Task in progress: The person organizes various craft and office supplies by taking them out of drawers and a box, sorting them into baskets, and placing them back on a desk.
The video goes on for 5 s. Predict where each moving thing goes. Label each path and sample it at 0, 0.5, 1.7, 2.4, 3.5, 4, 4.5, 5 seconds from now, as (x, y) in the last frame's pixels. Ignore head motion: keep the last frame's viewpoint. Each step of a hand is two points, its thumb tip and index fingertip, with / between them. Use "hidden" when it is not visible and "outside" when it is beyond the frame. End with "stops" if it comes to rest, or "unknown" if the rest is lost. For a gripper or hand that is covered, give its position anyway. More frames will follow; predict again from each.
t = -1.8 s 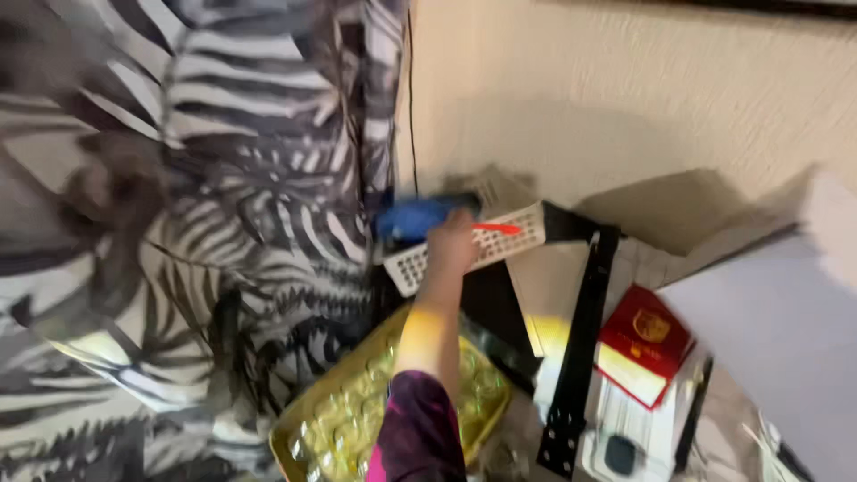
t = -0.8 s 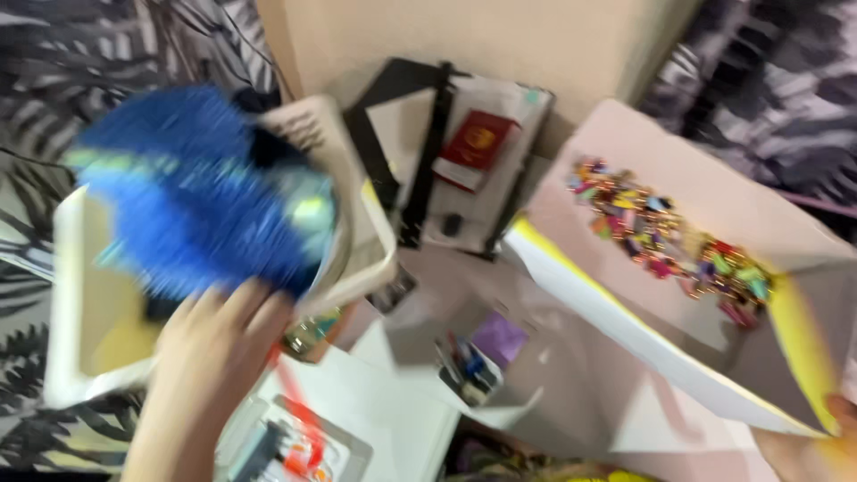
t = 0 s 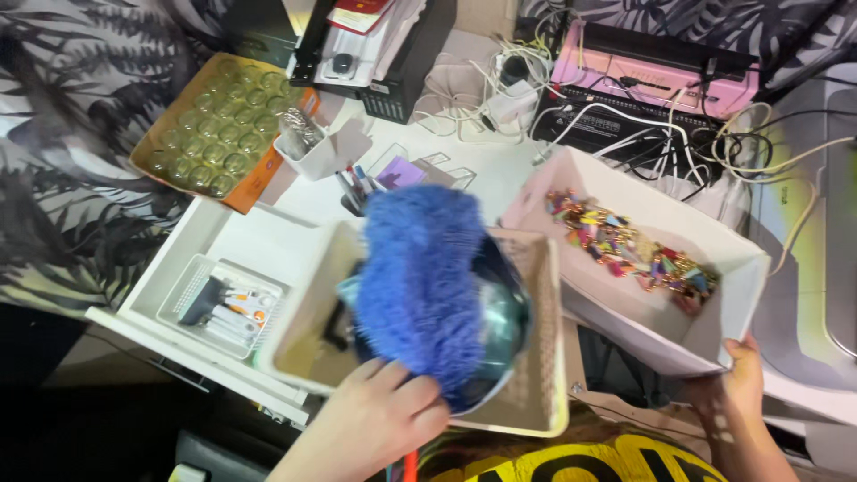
beige perforated plastic basket: (422, 332) (509, 329) (479, 283) (478, 240) stops
blue fluffy duster with red handle: (422, 295) (508, 286) (473, 267) (337, 298) (339, 267) (352, 286) (313, 369) (270, 356)
white cardboard box of colorful tassels: (636, 261) (661, 259) (625, 249) stops
light blue wet wipes pack: (493, 315) (546, 333) (486, 298) (474, 236) (493, 218) (416, 350) (362, 430) (292, 434)
round metal tin: (462, 328) (525, 323) (488, 299) (469, 240) stops
black L-shaped rod: (335, 325) (424, 303) hidden (486, 186) hidden hidden hidden hidden
left hand: (431, 411)/(428, 423) (485, 374)/(479, 390) (397, 328)/(391, 339) (279, 349)/(282, 332) (336, 371)/(300, 347) (371, 415)/(356, 390) (333, 468)/(313, 475) outside/(266, 465)
right hand: (723, 352)/(740, 330) (748, 335)/(761, 332) (489, 381)/(498, 375) (463, 272)/(473, 267) (506, 228)/(520, 234) (417, 357)/(433, 353) outside/(329, 409) outside/(244, 427)

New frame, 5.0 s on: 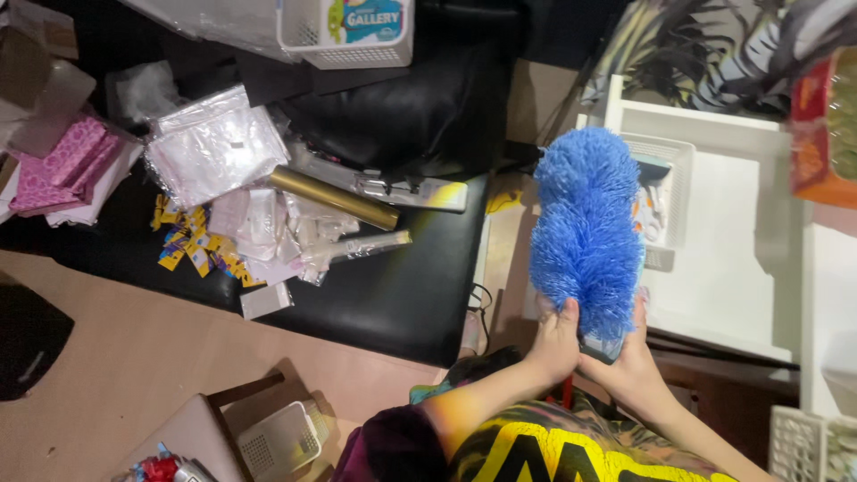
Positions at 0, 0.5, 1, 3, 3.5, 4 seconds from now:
blue fluffy duster with red handle: (587, 238) (501, 206) (552, 184) (421, 40) stops
light blue wet wipes pack: (609, 328) (518, 257) (538, 248) (464, 45) stops
white basket with blue handles: (345, 29) (345, 29) (345, 29) hidden hidden (661, 305)
left hand: (574, 309)/(563, 302) (503, 242)/(497, 236) (417, 106)/(408, 120) unknown
right hand: (574, 362)/(628, 292) (505, 278)/(539, 233) (535, 238)/(551, 227) (584, 210)/(568, 204) outside outside

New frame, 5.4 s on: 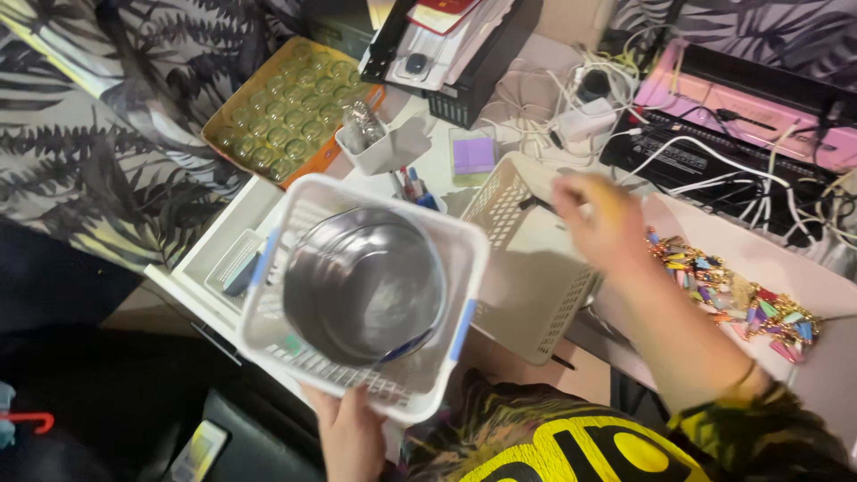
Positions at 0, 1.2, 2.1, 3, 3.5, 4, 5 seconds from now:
round metal tin: (364, 285) (302, 364) (279, 381) (275, 404) (273, 417) (273, 420) (512, 239)
white basket with blue handles: (364, 297) (312, 378) (290, 393) (286, 411) (285, 418) (286, 418) (515, 231)
black L-shaped rod: (540, 204) (517, 228) (474, 292) (466, 293) (465, 293) (464, 294) (656, 270)
left hand: (380, 407)/(365, 371) (325, 461)/(274, 445) (311, 475)/(246, 466) outside outside outside (497, 319)/(448, 281)
right hand: (559, 202)/(559, 191) (562, 252)/(545, 238) (509, 316)/(518, 321) (506, 337)/(513, 331) (500, 330)/(512, 325) (478, 314)/(490, 297) (650, 311)/(653, 311)

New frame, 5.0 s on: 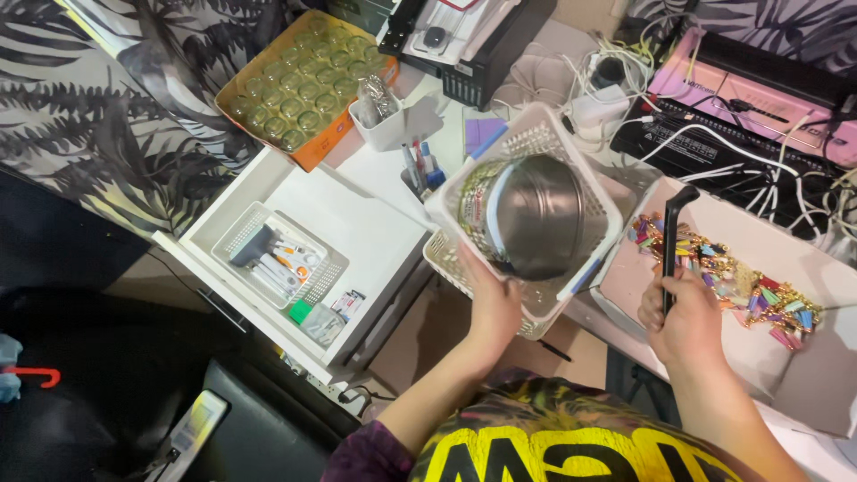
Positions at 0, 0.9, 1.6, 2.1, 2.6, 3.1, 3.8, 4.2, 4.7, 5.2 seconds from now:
round metal tin: (525, 217) (568, 189) (568, 189) hidden hidden hidden hidden hidden hidden hidden
white basket with blue handles: (525, 214) (561, 195) stops
black L-shaped rod: (669, 248) (512, 283) (336, 381) (256, 400) (245, 395) (243, 348) (251, 348) (285, 361) (283, 364) (268, 365)
small black knob with screw: hidden hidden (394, 345) (303, 375) (287, 362) (289, 322) (273, 319) (229, 338) (237, 328) (221, 333)
left hand: (509, 291)/(462, 252) (521, 306)/(528, 291) (336, 372)/(342, 361) (281, 397)/(276, 390) (244, 406)/(259, 383) (241, 360)/(246, 336) (235, 343)/(240, 333) (247, 343)/(255, 336) (251, 337)/(257, 330) (240, 339)/(244, 329)
right hand: (661, 289)/(664, 288) (544, 319)/(535, 324) (392, 322)/(376, 334) (310, 384)/(299, 370) (295, 361)/(286, 363) (299, 318)/(299, 309) (284, 327)/(279, 317) (240, 345)/(238, 337) (245, 333)/(253, 327) (235, 336)/(228, 338)

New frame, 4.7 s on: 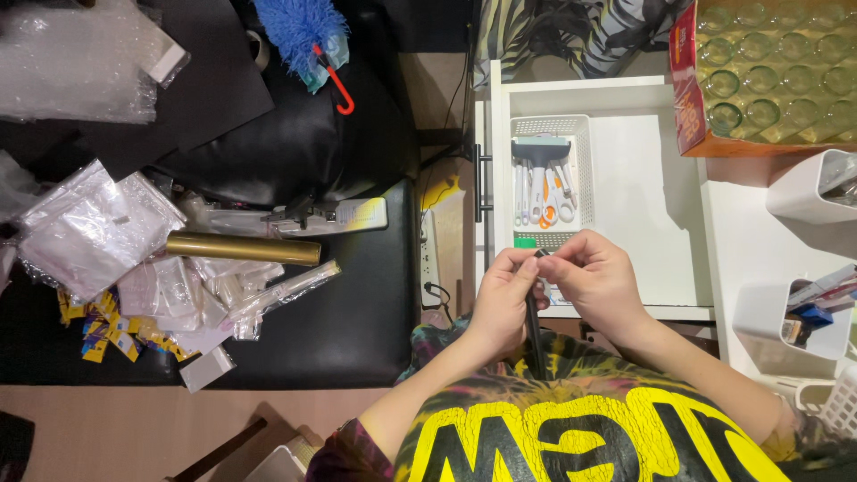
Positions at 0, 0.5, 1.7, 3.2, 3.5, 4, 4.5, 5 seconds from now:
black L-shaped rod: (533, 315) (532, 311) (557, 289) (547, 316) (546, 312) (551, 313) stops
small black knob with screw: (542, 254) (548, 262) (575, 283) (552, 301) (550, 299) (558, 299) stops
left hand: (534, 267)/(541, 264) (536, 267)/(542, 259) (571, 307)/(568, 285) (550, 299)/(550, 282) (551, 296)/(551, 282) (550, 302)/(545, 287) (551, 304)/(546, 291) (555, 310)/(547, 294)
right hand: (546, 268)/(553, 268) (554, 276)/(550, 273) (589, 280)/(561, 292) (590, 283)/(591, 280) (590, 286)/(583, 280) (572, 306)/(568, 295) (576, 303)/(569, 305) (576, 309)/(566, 310)

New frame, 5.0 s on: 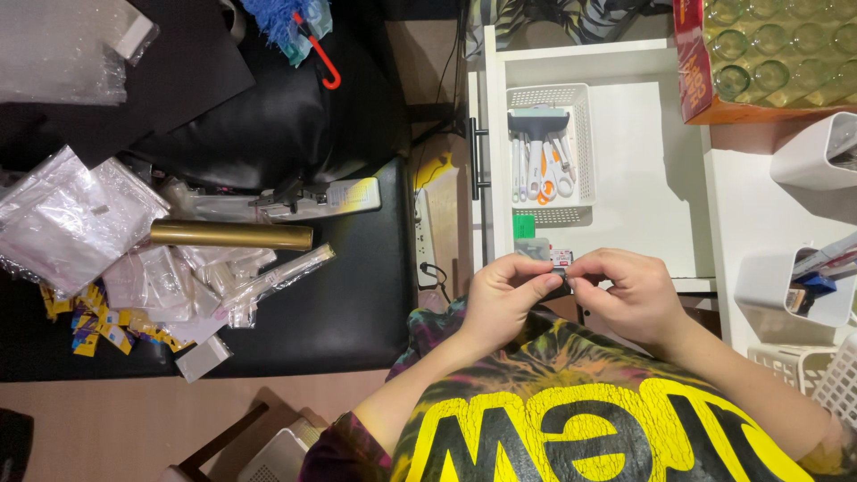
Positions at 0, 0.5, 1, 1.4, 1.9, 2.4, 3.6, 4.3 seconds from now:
black L-shaped rod: (557, 284) (557, 280) (552, 288) (554, 315) (561, 316) (566, 321) (564, 333) (565, 323)
small black knob with screw: (562, 274) (563, 271) (562, 274) (573, 281) (592, 298) (593, 306) (599, 314) (599, 299)
left hand: (556, 285)/(548, 269) (552, 287)/(553, 262) (527, 261)/(537, 259) (554, 275)/(572, 285) (590, 318)/(596, 310) (594, 337)/(582, 323) (590, 327)/(587, 320) (580, 298)/(591, 323)
right hand: (579, 283)/(569, 284) (584, 281)/(577, 276) (573, 285)/(576, 278) (586, 279)/(589, 270) (608, 306)/(601, 301) (614, 318)/(598, 313) (610, 320)/(603, 319) (616, 311)/(615, 305)

